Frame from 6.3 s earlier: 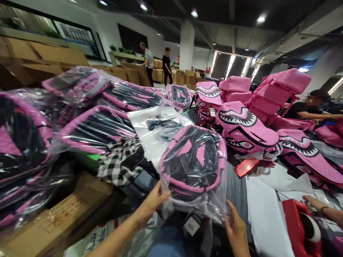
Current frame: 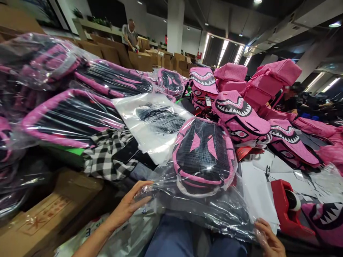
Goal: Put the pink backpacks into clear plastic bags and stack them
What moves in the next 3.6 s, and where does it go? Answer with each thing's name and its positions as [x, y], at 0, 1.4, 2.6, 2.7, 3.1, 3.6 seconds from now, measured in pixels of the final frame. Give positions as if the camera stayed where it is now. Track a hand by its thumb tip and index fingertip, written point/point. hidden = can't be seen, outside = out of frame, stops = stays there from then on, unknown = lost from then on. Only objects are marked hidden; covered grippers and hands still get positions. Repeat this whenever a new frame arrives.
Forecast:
clear plastic bag: [203, 175] [204, 166] stops
left hand: [150, 196]/[152, 184] [192, 180]/[188, 183] [196, 174]/[187, 177] [196, 174]/[188, 177] [196, 174]/[187, 177] [198, 173]/[191, 177]
right hand: [257, 233]/[256, 226] [259, 195]/[252, 193] [305, 219]/[302, 225] [305, 219]/[304, 226] [315, 249]/outside [216, 190]/[219, 193]

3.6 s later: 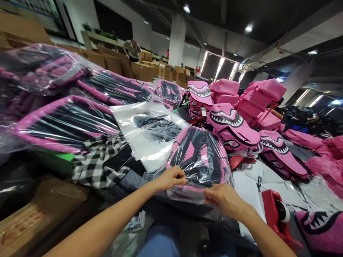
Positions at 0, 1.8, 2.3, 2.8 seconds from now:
left hand: [190, 181]/[182, 185] [171, 172]/[170, 175] [170, 171]/[170, 174] [167, 173]/[168, 175]

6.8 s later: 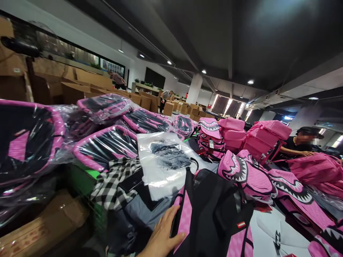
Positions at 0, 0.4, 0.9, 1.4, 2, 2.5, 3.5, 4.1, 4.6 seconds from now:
pink and black shark backpack: [214, 218] [208, 196] [199, 186] [210, 214] [212, 209] [206, 214] [203, 229] [208, 212] [210, 213]
left hand: [181, 235]/[178, 210] [196, 169]/[193, 172] [196, 166]/[190, 169] [205, 173]/[199, 171] [234, 220]/[230, 222] unknown

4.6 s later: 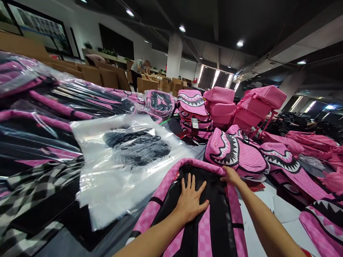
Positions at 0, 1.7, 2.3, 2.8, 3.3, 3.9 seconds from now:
pink and black shark backpack: [196, 213] [195, 223] [191, 196] stops
clear plastic bag: hidden [127, 157] [126, 159] [124, 159] [74, 183] [37, 206]
left hand: [210, 201]/[206, 182] [202, 228]/[203, 203] [196, 212]/[195, 197] [156, 206]/[159, 189] unknown
right hand: [222, 179]/[220, 171] outside [133, 193]/[136, 187] [142, 146]/[151, 155] outside/[95, 223] [56, 251]/outside

